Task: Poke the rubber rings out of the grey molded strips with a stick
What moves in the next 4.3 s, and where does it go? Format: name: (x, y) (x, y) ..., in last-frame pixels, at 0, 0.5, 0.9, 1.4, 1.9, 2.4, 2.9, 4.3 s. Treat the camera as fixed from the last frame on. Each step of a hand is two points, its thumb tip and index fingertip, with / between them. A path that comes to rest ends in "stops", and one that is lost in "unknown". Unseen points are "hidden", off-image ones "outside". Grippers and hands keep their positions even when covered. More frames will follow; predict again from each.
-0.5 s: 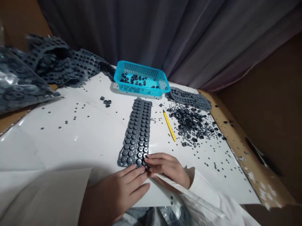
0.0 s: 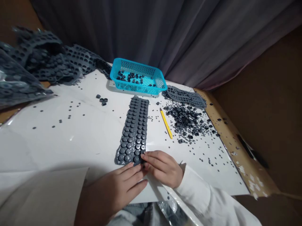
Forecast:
thin white stick: (178, 201) (179, 194) (179, 174) (172, 189) (177, 164) (173, 161) (174, 161) (174, 141)
left hand: (132, 197)/(148, 183) (123, 195)/(147, 184) (126, 196)/(149, 183) (126, 194)/(148, 183) (122, 195)/(148, 183) (120, 194)/(148, 183) (120, 198)/(148, 185) (131, 196)/(148, 183)
right hand: (147, 167)/(146, 169) (154, 154)/(149, 154) (149, 165)/(149, 164) (149, 155)/(148, 159) (148, 157)/(149, 155) (155, 142)/(151, 142) (148, 149)/(148, 149) (152, 132)/(151, 133)

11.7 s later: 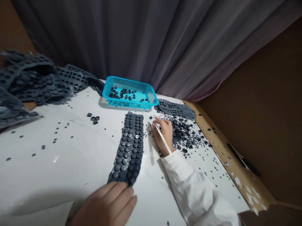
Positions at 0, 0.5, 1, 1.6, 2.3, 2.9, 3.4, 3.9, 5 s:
grey molded rubber strip: (130, 147) (132, 147) (128, 170) stops
thin white stick: (163, 139) (165, 139) (166, 148) (170, 157) (171, 157) (170, 162) (174, 152) (169, 153) (167, 159)
left hand: (130, 204)/(137, 198) (126, 193)/(132, 193) (130, 184)/(131, 183) (136, 147)/(137, 147) (137, 146)/(137, 147) (137, 146)/(137, 148) (136, 147)/(137, 146) (136, 143)/(138, 142) (136, 142)/(137, 145)
right hand: (153, 124)/(152, 123) (155, 125)/(154, 126) (145, 142)/(146, 142) (144, 152)/(144, 152) (144, 152)/(145, 151) (145, 151)/(144, 152) (149, 144)/(150, 144) (144, 147)/(145, 146) (144, 146)/(143, 147)

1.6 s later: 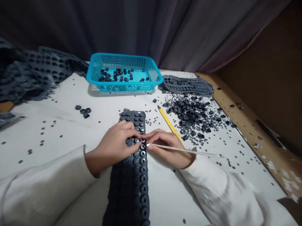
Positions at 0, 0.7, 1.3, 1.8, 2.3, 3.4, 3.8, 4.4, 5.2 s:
thin white stick: (183, 150) (184, 151) (183, 156) (188, 145) (182, 145) (178, 153) (183, 140) (172, 151) (175, 138)
right hand: (148, 146)/(147, 146) (148, 146)/(149, 145) (149, 145)/(148, 145) (153, 136)/(155, 136) (147, 139)/(148, 139) (147, 139)/(146, 140) (151, 132)/(153, 131) (147, 137)/(144, 137) (147, 130)/(146, 130)

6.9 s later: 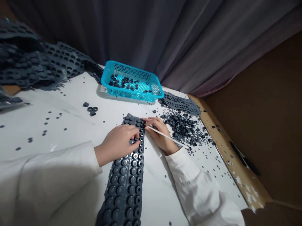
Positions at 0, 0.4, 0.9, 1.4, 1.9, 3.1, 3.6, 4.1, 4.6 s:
grey molded rubber strip: (128, 166) (128, 166) (128, 166) (128, 166) (128, 166) (130, 154) (129, 155) stops
thin white stick: (168, 137) (165, 140) (170, 135) (170, 133) (176, 129) (174, 130) (172, 132) stops
left hand: (136, 140)/(136, 140) (136, 140)/(136, 140) (137, 140)/(137, 140) (137, 140)/(137, 140) (137, 140)/(136, 140) (143, 122)/(143, 123) stops
right hand: (146, 127)/(145, 127) (148, 123)/(146, 120) (147, 125)/(147, 124) (149, 125)/(147, 125) (156, 120)/(155, 122) (151, 124)/(151, 124) (149, 125)/(149, 125) stops

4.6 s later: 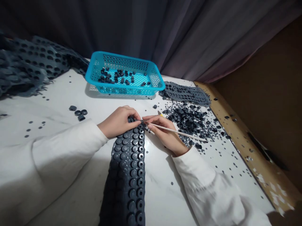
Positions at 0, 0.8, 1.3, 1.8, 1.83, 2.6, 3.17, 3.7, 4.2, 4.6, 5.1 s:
thin white stick: (176, 132) (175, 132) (174, 135) (176, 133) (176, 135) (165, 140) (163, 147) (167, 133) (172, 141) (167, 144) (163, 146)
left hand: (141, 121)/(140, 122) (141, 121)/(139, 122) (140, 121)/(139, 123) (133, 120)/(137, 118) (133, 120)/(137, 118) (135, 121)/(137, 121) (137, 121)/(138, 121) (136, 121)/(138, 121) (132, 122)/(134, 123) (134, 125)/(133, 124) (134, 126)/(132, 122)
right hand: (148, 125)/(147, 124) (147, 125)/(145, 123) (148, 125)/(145, 124) (148, 123)/(147, 123) (147, 125)/(146, 124) (142, 129)/(137, 126) (140, 128)/(135, 125) (149, 119)/(145, 116) (143, 133)/(140, 131) (141, 134)/(137, 131) (142, 127)/(138, 125)

